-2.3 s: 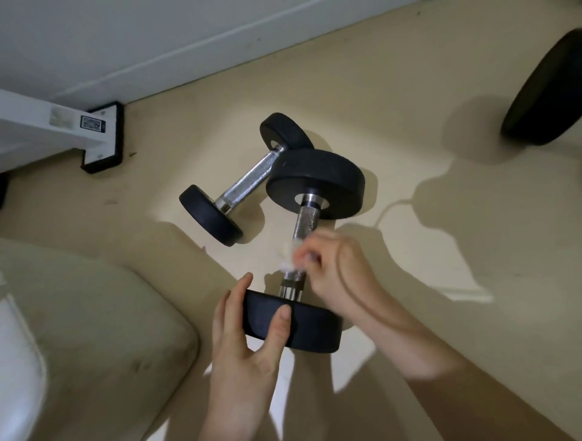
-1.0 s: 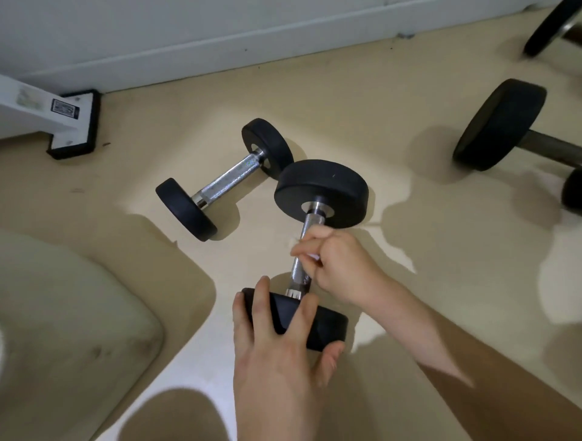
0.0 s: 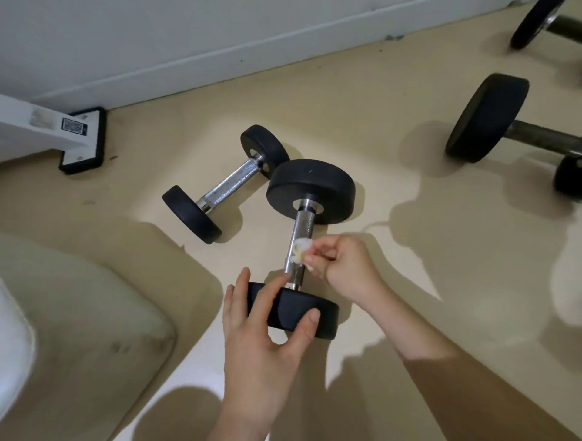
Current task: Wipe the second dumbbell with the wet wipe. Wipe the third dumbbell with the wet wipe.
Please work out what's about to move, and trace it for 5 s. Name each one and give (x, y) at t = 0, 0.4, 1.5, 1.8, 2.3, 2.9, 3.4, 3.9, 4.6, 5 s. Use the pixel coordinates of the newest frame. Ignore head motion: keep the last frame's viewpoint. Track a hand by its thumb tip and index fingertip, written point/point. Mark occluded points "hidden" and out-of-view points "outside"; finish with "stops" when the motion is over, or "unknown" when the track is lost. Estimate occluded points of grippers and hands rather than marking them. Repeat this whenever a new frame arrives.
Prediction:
white wet wipe: (301, 248) (288, 222) (294, 204) (296, 198) (519, 127) outside outside outside outside outside
black dumbbell with chrome handle: (299, 246) (277, 245) (273, 225) (268, 213) (264, 196) (264, 196) (264, 196) hidden hidden hidden
left hand: (317, 321)/(293, 276) (238, 263)/(241, 267) (221, 256)/(225, 240) (251, 208)/(244, 202) (512, 127)/(516, 107) outside outside outside outside outside
right hand: (308, 254)/(306, 252) (303, 227)/(288, 223) (287, 144)/(288, 138) (314, 183)/(306, 178) (565, 111)/(527, 117) outside outside outside outside outside

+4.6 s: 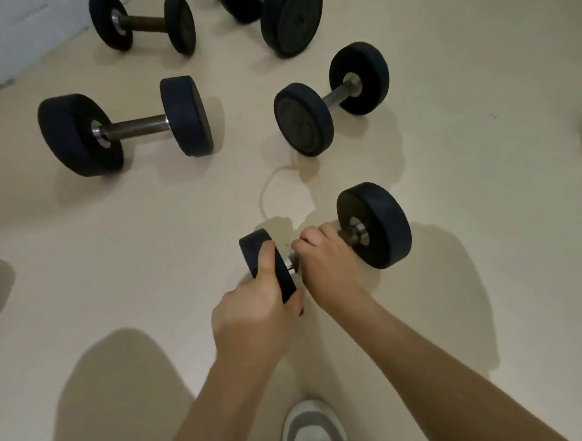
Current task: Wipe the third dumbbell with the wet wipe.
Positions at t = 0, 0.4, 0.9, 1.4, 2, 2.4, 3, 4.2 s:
white wet wipe: (320, 239) (330, 256) (335, 258) (340, 261) (303, 274) (307, 300) (283, 307) (342, 298)
black dumbbell with steel handle: (323, 250) (320, 260) (322, 245) (339, 283) (310, 286) (307, 285) (293, 288) (352, 281)
left hand: (298, 284)/(269, 239) (289, 312)/(308, 269) (262, 261)/(295, 253) (334, 330)/(327, 325) (333, 373)/(321, 333) (307, 414)/(301, 365) (292, 407)/(281, 357) (358, 378)/(394, 320)
right hand: (301, 263)/(299, 258) (344, 248)/(337, 240) (306, 254)/(305, 244) (352, 259)/(350, 264) (301, 288)/(304, 276) (306, 309)/(312, 310) (287, 307)/(291, 310) (354, 299)/(348, 302)

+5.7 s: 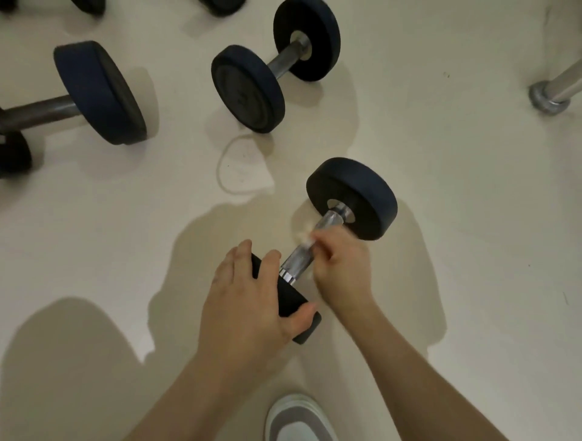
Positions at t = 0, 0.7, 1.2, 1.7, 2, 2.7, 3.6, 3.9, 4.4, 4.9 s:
white wet wipe: (305, 240) (309, 240) (291, 199) (242, 196) (211, 195) (225, 146) (217, 180) (247, 176) (274, 180) (300, 185)
black dumbbell with steel handle: (311, 246) (310, 245) (282, 226) (250, 193) (237, 186) (214, 173) (240, 185) (250, 199) (264, 209) (282, 223)
left hand: (312, 305)/(274, 261) (315, 263)/(296, 231) (285, 279)/(258, 230) (217, 199)/(210, 190) (186, 181)/(194, 176) (176, 156)/(175, 153) (214, 203)/(196, 189) (228, 232)/(219, 207) (247, 283)/(249, 243) (250, 297)/(278, 287)
right hand: (314, 243)/(306, 241) (317, 239)/(312, 229) (294, 204)/(295, 197) (236, 208)/(227, 204) (222, 194)/(213, 193) (235, 157)/(227, 150) (230, 180)/(221, 179) (246, 181)/(249, 174) (267, 195)/(259, 190) (312, 203)/(301, 192)

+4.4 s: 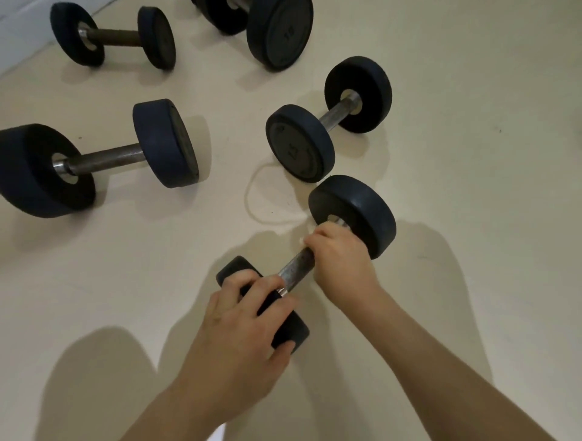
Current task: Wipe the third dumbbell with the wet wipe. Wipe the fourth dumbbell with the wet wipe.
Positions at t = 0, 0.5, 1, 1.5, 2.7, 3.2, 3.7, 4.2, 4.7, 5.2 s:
white wet wipe: (322, 237) (348, 243) (339, 246) (296, 238) outside (14, 202) (143, 147) (173, 139) (81, 174) (105, 162)
black dumbbell with steel handle: (306, 260) (323, 277) (317, 273) (292, 257) hidden outside stops
black dumbbell with rusty handle: (104, 159) (104, 159) (104, 159) (104, 159) (104, 159) (104, 159) (111, 157) (122, 178) (130, 182) (130, 182)
left hand: (293, 353)/(297, 308) (296, 371)/(326, 362) (281, 379)/(320, 350) (250, 292)/(285, 271) unknown
right hand: (314, 251)/(306, 245) (360, 263)/(349, 250) (344, 257)/(340, 245) (306, 244)/(300, 240) outside outside/(8, 196) (141, 145)/(138, 144) (176, 138)/(166, 136) (93, 169)/(81, 169) (117, 132)/(97, 159)

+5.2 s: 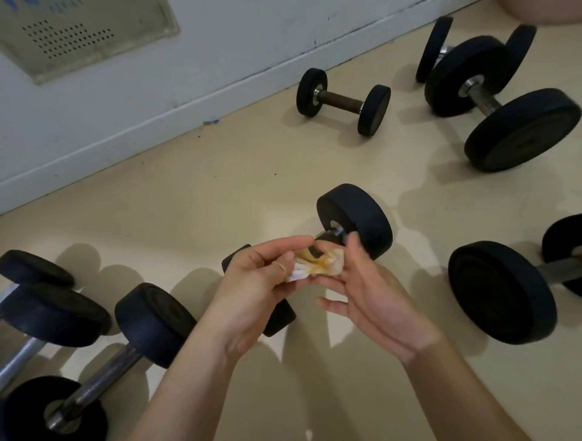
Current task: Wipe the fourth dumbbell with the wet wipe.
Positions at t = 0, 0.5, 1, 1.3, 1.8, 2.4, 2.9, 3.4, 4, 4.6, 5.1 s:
white wet wipe: (315, 264) (323, 272) (311, 246) (309, 248) (329, 276) (304, 264) (298, 269) (298, 271) (301, 269) hidden hidden
black dumbbell with rusty handle: (307, 253) (307, 253) (307, 253) (307, 253) (307, 253) (307, 253) (304, 254) (319, 269) (320, 270) (315, 268) (303, 257)
left hand: (291, 255)/(312, 244) (302, 265)/(303, 260) (304, 254)/(312, 265) (289, 252)/(295, 255) (295, 268)/(314, 264) (307, 294)/(315, 268) (283, 321)/(256, 247) (287, 360)/(268, 290) (286, 357)/(267, 292) (284, 350)/(263, 281) (288, 321)/(249, 246)
right hand: (338, 243)/(306, 250) (336, 242)/(338, 270) (315, 261)/(304, 258) (326, 262)/(346, 257) (343, 282)/(322, 260) (308, 255)/(313, 241) (305, 259)/(294, 254) (301, 287)/(290, 284) (307, 281)/(298, 276) (307, 272)/(306, 270) (324, 248)/(316, 244)

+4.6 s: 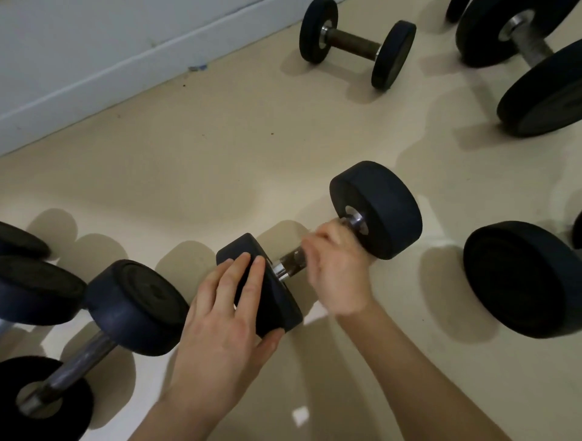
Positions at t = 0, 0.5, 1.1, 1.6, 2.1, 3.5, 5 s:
white wet wipe: hidden hidden hidden (341, 309) (354, 330) (334, 279) (279, 197)
black dumbbell with rusty handle: (315, 246) (301, 234) (333, 270) (349, 295) (365, 319) (339, 277) (281, 195)
left hand: (277, 338)/(254, 263) (282, 308)/(238, 221) (318, 358)/(261, 264) (324, 380)/(284, 280) (341, 421)/(320, 313) (304, 345)/(269, 263) (266, 258)/(245, 174)
right hand: (305, 250)/(304, 248) (326, 224)/(317, 219) (325, 278)/(318, 274) (357, 290)/(347, 291) (367, 308)/(358, 310) (344, 277)/(335, 268) (287, 201)/(285, 193)

